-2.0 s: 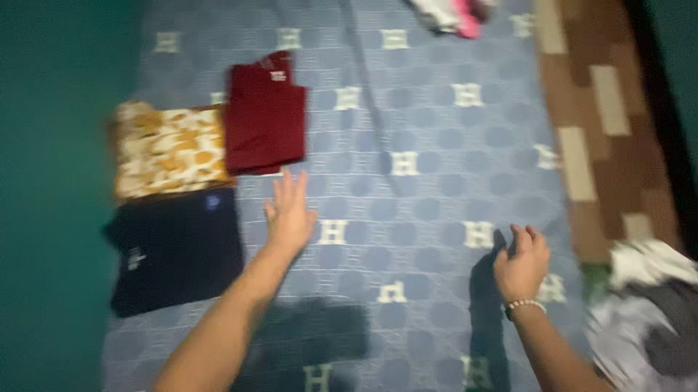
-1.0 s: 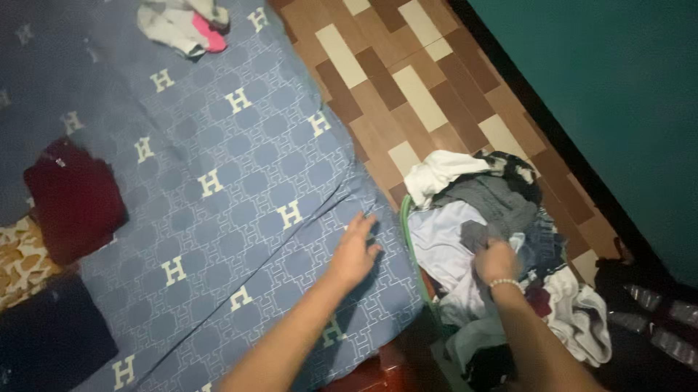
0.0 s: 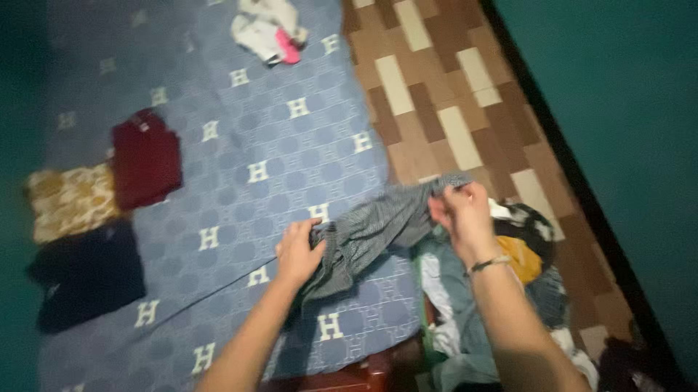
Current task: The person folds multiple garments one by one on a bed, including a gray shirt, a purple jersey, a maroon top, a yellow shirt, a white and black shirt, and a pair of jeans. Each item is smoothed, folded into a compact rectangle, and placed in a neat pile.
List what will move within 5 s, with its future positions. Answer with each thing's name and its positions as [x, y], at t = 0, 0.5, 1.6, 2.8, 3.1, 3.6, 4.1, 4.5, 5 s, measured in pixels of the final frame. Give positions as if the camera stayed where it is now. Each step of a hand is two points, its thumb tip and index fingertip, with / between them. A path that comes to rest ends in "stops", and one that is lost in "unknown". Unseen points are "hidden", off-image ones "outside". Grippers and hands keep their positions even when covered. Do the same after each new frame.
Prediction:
gray shorts: [371, 234] [335, 250] [349, 300] [414, 302] [384, 286] [292, 389] outside outside [204, 391]
left hand: [320, 243]/[316, 227] [298, 285]/[300, 270] [331, 267]/[347, 261] [150, 107]/[160, 111] [151, 93]/[167, 87] [261, 144]/[130, 61] [243, 280]/[362, 197] [229, 267]/[229, 266] [200, 268]/[201, 234]
right hand: [448, 192]/[448, 190] [348, 278]/[332, 272] [385, 231]/[418, 229] [628, 161]/[655, 155] [602, 193]/[635, 198] [391, 357]/[383, 326] [361, 299]/[353, 285] [373, 270]/[368, 258] [356, 266]/[357, 218]

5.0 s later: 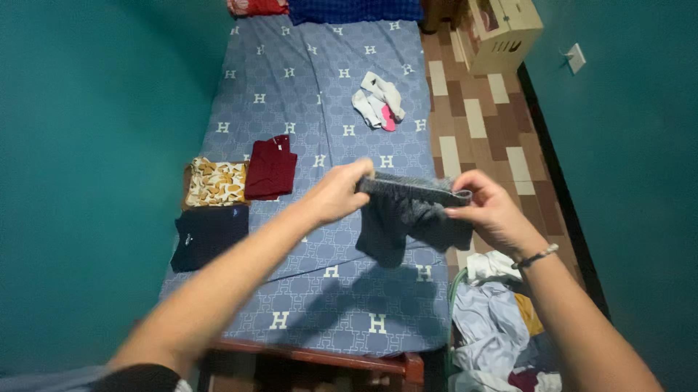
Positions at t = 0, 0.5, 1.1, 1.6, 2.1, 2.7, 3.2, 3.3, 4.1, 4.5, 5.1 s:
gray shorts: [412, 212] [396, 196] [390, 262] [389, 248] [394, 248] [378, 236] [338, 189] [331, 178] [316, 166] stops
purple and black jersey: [491, 324] [491, 324] [491, 324] [491, 324] [491, 324] [491, 324] [491, 324] [491, 324] [491, 324] [491, 324] [503, 310]
left hand: [365, 200]/[370, 184] [347, 168]/[356, 160] [349, 300]/[355, 291] [365, 241]/[361, 247] [362, 244]/[353, 242] [367, 232]/[371, 240] [330, 182]/[324, 159] [325, 168]/[324, 144] [326, 188]/[320, 165] [361, 202]/[358, 172] [456, 300]/[461, 282]
right hand: [449, 212]/[452, 191] [439, 184]/[433, 174] [421, 307]/[412, 298] [413, 244]/[417, 244] [421, 258]/[435, 243] [384, 240]/[386, 246] [358, 219]/[358, 221] [350, 214]/[351, 216] [378, 205]/[387, 189] [461, 255]/[469, 243] [535, 319]/[524, 315]

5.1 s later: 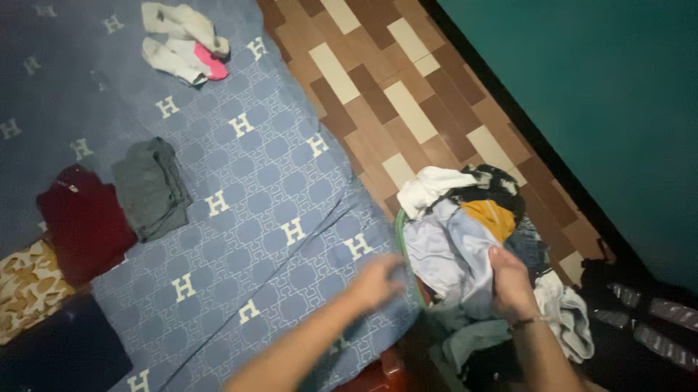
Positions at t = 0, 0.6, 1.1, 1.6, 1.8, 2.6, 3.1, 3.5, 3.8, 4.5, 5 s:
purple and black jersey: [458, 256] [660, 299] hidden hidden hidden outside hidden hidden hidden hidden hidden
left hand: [405, 287]/[401, 258] [441, 199]/[451, 196] [407, 99]/[438, 117] [410, 378]/[429, 345] [248, 239]/[305, 238] [280, 266]/[276, 254] [288, 337]/[311, 280] [275, 303]/[263, 265] [258, 340]/[215, 292] [322, 343]/[312, 281] [306, 331]/[278, 258]
right hand: [493, 249]/[480, 247] [492, 241]/[520, 181] [508, 185]/[497, 182] [390, 234]/[354, 206] [358, 307]/[305, 269] [369, 224]/[358, 223] [313, 252]/[308, 228] [207, 351]/[229, 309] [355, 257]/[326, 228] [316, 315]/[300, 280] [359, 315]/[345, 294]

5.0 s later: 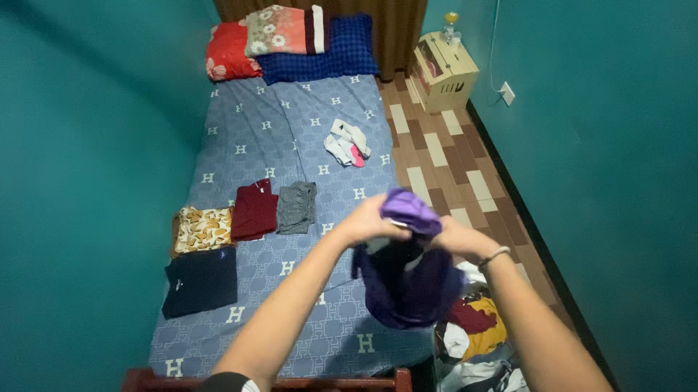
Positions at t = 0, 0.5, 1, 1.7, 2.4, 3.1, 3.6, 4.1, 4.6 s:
purple and black jersey: [406, 261] [409, 256] [389, 233] [408, 256] [402, 227] [388, 225] [384, 204] [379, 194] [356, 181]
left hand: [401, 235]/[399, 206] [410, 264]/[418, 261] [390, 176]/[390, 190] [356, 252]/[366, 243] [326, 198]/[333, 195] [381, 184]/[375, 179] [278, 197]/[262, 204] [234, 136]/[236, 132] [211, 141]/[207, 138]
right hand: [421, 244]/[416, 238] [435, 205]/[434, 186] [408, 237]/[409, 251] [490, 167]/[478, 157] [519, 185]/[510, 180] [430, 224]/[427, 213] [482, 163]/[476, 158] [530, 163]/[526, 156] [499, 144]/[494, 129]

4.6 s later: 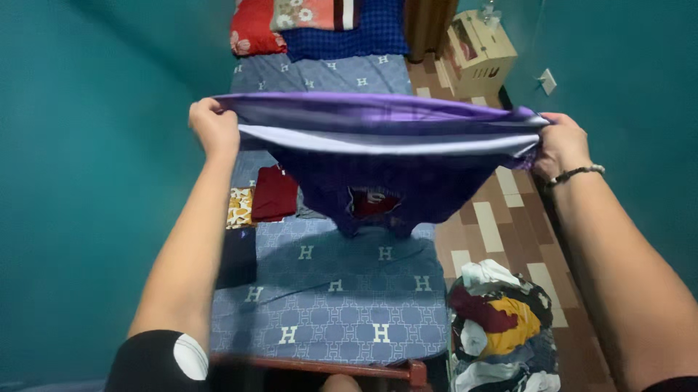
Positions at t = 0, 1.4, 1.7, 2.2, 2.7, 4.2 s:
purple and black jersey: [376, 161] [299, 150] [230, 161] [371, 213] [369, 219] [367, 212]
left hand: [226, 112]/[222, 108] [126, 141]/[109, 121] [57, 187]/[49, 163] [377, 246]/[384, 237] [394, 248]/[397, 235] [294, 201]/[294, 205]
right hand: [535, 127]/[532, 110] [422, 65]/[431, 54] [388, 79]/[384, 73] [454, 181]/[434, 171] [441, 259]/[428, 253] [453, 194]/[451, 203]

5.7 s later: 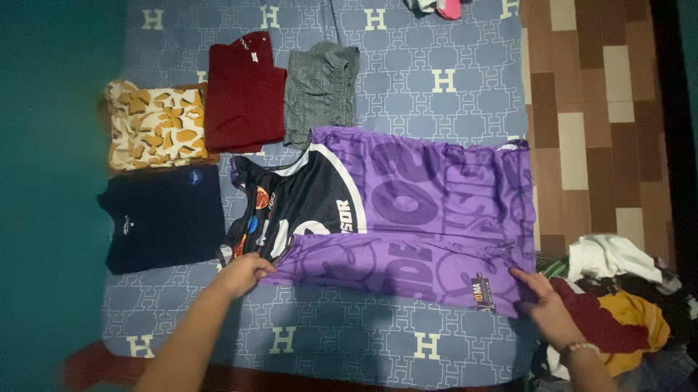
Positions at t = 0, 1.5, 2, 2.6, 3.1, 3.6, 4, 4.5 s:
purple and black jersey: [393, 218] [402, 215] [391, 239] [384, 246] [389, 249] [408, 245] [411, 244] [415, 244]
left hand: [265, 274]/[273, 270] [318, 125]/[320, 120] [288, 233]/[288, 224] [283, 271]/[292, 261] [266, 247]/[268, 233] [237, 261]/[231, 237] [238, 234]/[230, 219] [238, 202]/[241, 196]
right hand: [517, 305]/[510, 270] [525, 148]/[516, 141] [537, 260]/[535, 241] [534, 285]/[526, 280] [495, 260]/[530, 256] [548, 249]/[552, 246] [556, 256]/[577, 226] [573, 274]/[568, 246]

